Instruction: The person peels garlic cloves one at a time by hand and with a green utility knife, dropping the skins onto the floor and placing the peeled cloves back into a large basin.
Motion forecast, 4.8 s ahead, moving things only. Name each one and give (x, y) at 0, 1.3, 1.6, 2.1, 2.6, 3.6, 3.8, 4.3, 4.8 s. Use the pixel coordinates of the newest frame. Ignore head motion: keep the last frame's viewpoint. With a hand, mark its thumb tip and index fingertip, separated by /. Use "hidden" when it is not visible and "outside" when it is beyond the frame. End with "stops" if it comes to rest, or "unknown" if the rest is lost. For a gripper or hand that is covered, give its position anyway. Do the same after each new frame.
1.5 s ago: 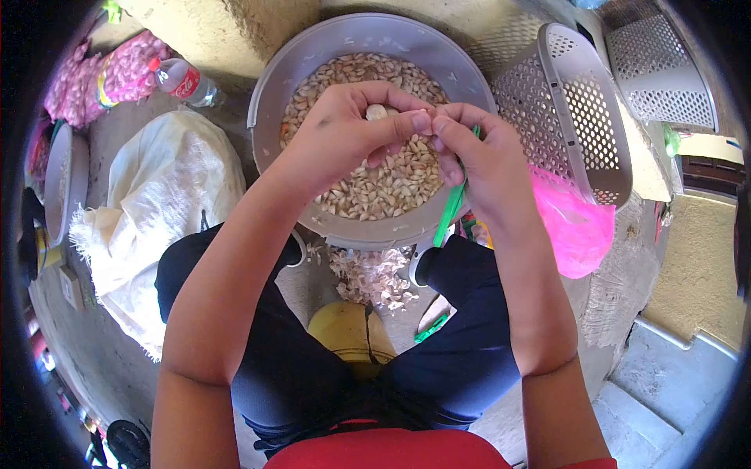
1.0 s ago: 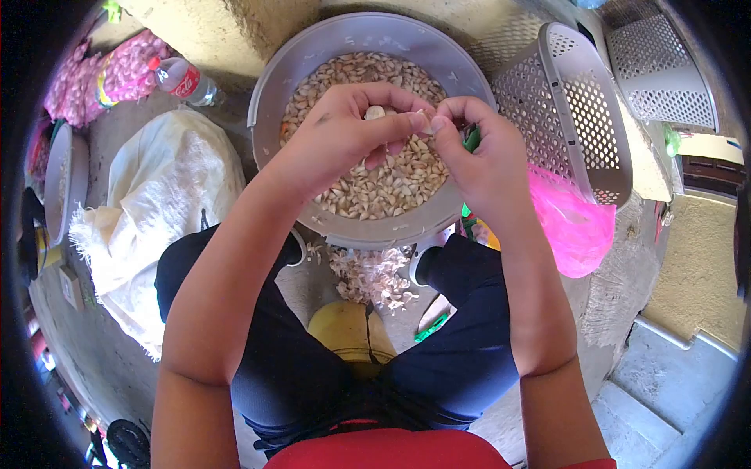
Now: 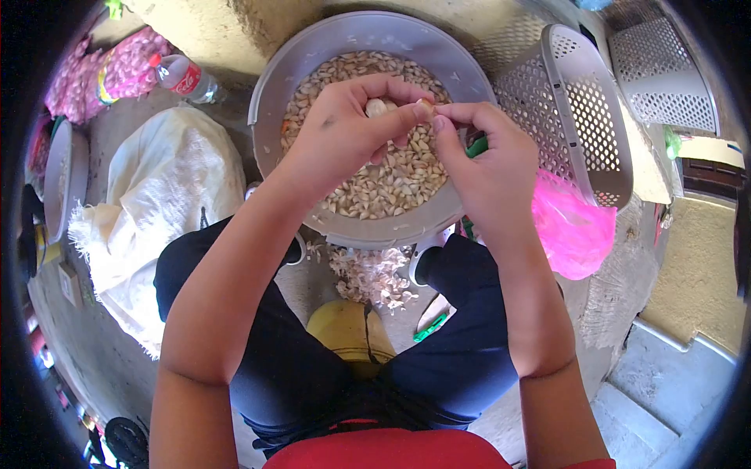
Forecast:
green utility knife: (476, 152) (482, 135) (438, 195) (444, 264) (440, 274) (427, 302) (458, 292) (532, 263) (519, 283)
garlic clove: (426, 109) (420, 124) (378, 84) (394, 98) (397, 126) (409, 238) (401, 246) hidden hidden
garlic clove: (377, 108) (379, 115) hidden hidden hidden hidden hidden hidden (367, 299)
left hand: (423, 110)/(425, 105) (418, 112)/(420, 116) (378, 75)/(381, 82) (395, 85)/(396, 93) (406, 116)/(400, 121) (415, 238)/(400, 233) (411, 246)/(394, 242) (374, 271)/(381, 274) (376, 274)/(390, 268)
right hand: (440, 130)/(446, 114) (455, 109)/(460, 103) (409, 203)/(410, 195) (384, 281)/(387, 272) (378, 274)/(384, 269) (396, 251)/(404, 233) (396, 262)/(404, 247) (557, 199)/(548, 199) (491, 256)/(489, 245)

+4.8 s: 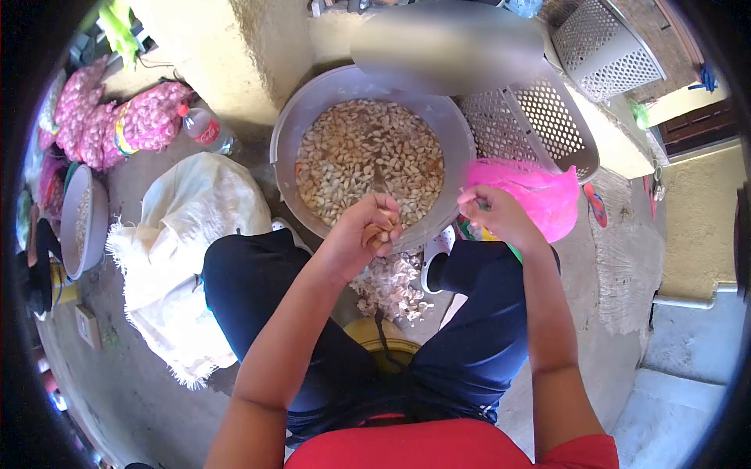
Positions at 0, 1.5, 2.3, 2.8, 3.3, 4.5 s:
green utility knife: (495, 223) (437, 129) (437, 141) (439, 140) (436, 138) (428, 147)
garlic clove: (391, 216) (403, 114) (408, 110) (415, 116) (409, 111) (399, 122)
garlic clove: (381, 236) (372, 112) hidden hidden (373, 120) hidden
left hand: (385, 214)/(394, 211) (399, 119)/(394, 118) (395, 118)/(396, 108) (407, 135)/(412, 126) (400, 117)/(394, 118) (391, 121)/(388, 114)
right hand: (466, 204)/(465, 202) (407, 119)/(409, 117) (414, 113)/(408, 117) (421, 111)/(413, 112) (418, 109)/(410, 108) (410, 118)/(399, 124)

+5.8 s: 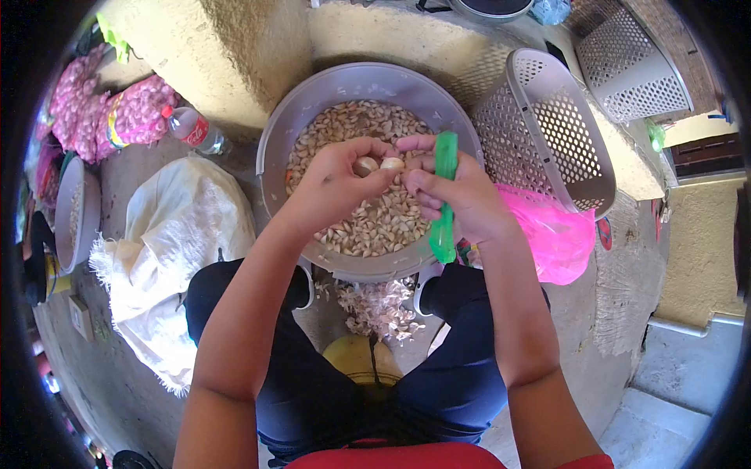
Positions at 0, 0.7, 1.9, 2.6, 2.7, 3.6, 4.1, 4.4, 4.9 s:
green utility knife: (445, 195) (381, 258) (438, 173) (431, 172) (431, 173) (451, 191) (446, 201) (442, 205) (451, 208)
garlic clove: (392, 165) (369, 131) (403, 172) (404, 169) (404, 167) (404, 161) (411, 164) (415, 164) (421, 171)
garlic clove: (366, 166) (348, 173) hidden hidden hidden hidden (382, 177) (380, 176) (377, 174)
left hand: (399, 172)/(392, 162) (360, 129)/(380, 141) (396, 157)/(400, 188) (399, 159)/(400, 188) (397, 157)/(401, 184) (389, 145)/(406, 169) (409, 173)/(397, 174) (409, 179)/(402, 177) (394, 165)/(389, 164)
right hand: (414, 176)/(406, 147) (381, 276)/(378, 262) (410, 180)/(415, 179) (407, 176)/(417, 183) (406, 174)/(418, 180) (417, 158)/(417, 152) (420, 162)/(416, 162) (413, 168)/(410, 163) (420, 179)/(411, 167)

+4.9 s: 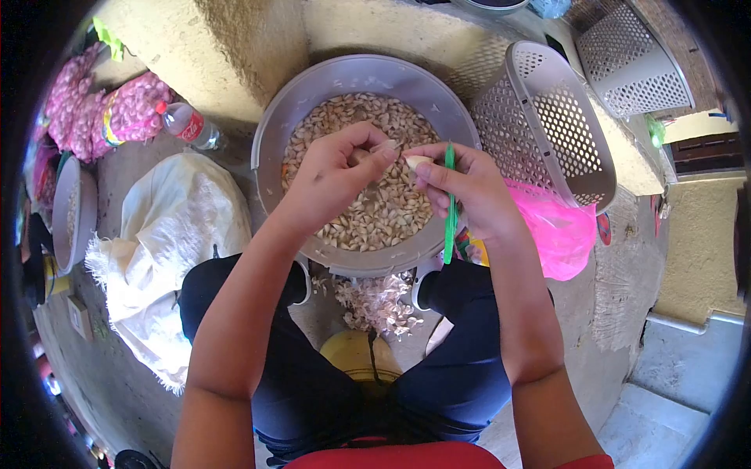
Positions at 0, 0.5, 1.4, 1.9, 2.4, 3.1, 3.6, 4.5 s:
piece of garlic skin: hidden hidden (397, 171) (393, 151) (393, 159) (394, 170) (392, 174) (394, 168)
left hand: (391, 157)/(386, 156) (401, 174)/(402, 159) (398, 180)/(395, 173) (397, 168)/(392, 159) (400, 177)/(401, 165) (397, 180)/(394, 168) (389, 184)/(396, 165) (395, 176)/(391, 168)
right hand: (418, 172)/(409, 160) (402, 184)/(410, 183) (411, 194)/(417, 182) (430, 161)/(420, 155) (407, 189)/(413, 187) (407, 182)/(413, 180) (404, 190)/(415, 182) (422, 171)/(418, 166)

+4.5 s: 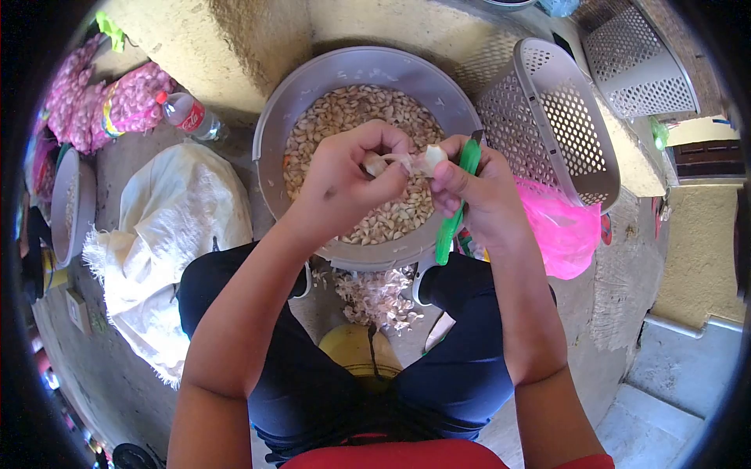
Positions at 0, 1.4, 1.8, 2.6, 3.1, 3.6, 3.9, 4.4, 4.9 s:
green utility knife: (459, 195) (461, 190) (453, 191) (440, 197) (441, 203) (467, 210) (538, 175) (442, 186) (423, 280)
garlic clove: (433, 158) (430, 148) (420, 146) (411, 151) (435, 150) (428, 185) hidden hidden hidden
garlic clove: (374, 164) (375, 154) (375, 156) (373, 155) (364, 150) hidden hidden hidden (365, 156)
piece of garlic skin: (406, 161) (406, 141) hidden hidden (405, 152) (378, 124) (387, 137) (409, 184) hidden
left hand: (407, 169)/(403, 160) (410, 152)/(407, 153) (410, 163)/(403, 155) (404, 162)/(397, 155) (400, 155)/(400, 152) (372, 127)/(371, 131) (387, 141)/(383, 142) (403, 188)/(400, 195) (370, 144)/(391, 151)
right hand: (436, 164)/(430, 159) (434, 147)/(426, 144) (425, 148)/(421, 144) (407, 157)/(408, 146) (457, 139)/(420, 144) (439, 174)/(432, 173) (566, 123)/(544, 113) (414, 193)/(415, 177) (387, 297)/(397, 284)

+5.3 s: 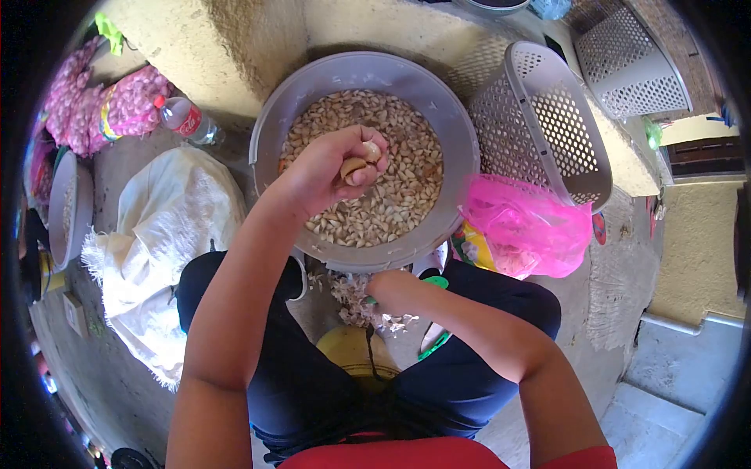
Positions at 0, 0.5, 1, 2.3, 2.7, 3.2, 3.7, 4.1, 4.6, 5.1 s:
green utility knife: (405, 291) (404, 293) (422, 287) (433, 166) (409, 176) (420, 168) (428, 194) (433, 160) (441, 183) (440, 185)
garlic clove: (371, 151) (380, 141) (383, 137) (399, 158) (397, 146) (388, 133) (397, 141) (397, 149) (404, 150) (409, 164)
left hand: (369, 146)/(384, 144) (382, 136)/(386, 137) (377, 132)/(383, 133) (395, 150)/(408, 146) (387, 140)/(397, 133) (376, 126)/(391, 132) (386, 136)/(393, 129) (392, 144)/(390, 142) (394, 151)/(399, 144) (402, 168)/(407, 149)
right hand: (380, 309)/(379, 297) (379, 302)/(374, 296) (385, 309)/(380, 296) (401, 170)/(423, 167) (384, 178)/(406, 175) (391, 166)/(397, 164) (402, 158)/(400, 157) (412, 162)/(421, 157) (418, 155)/(422, 156) (425, 149)/(425, 146)

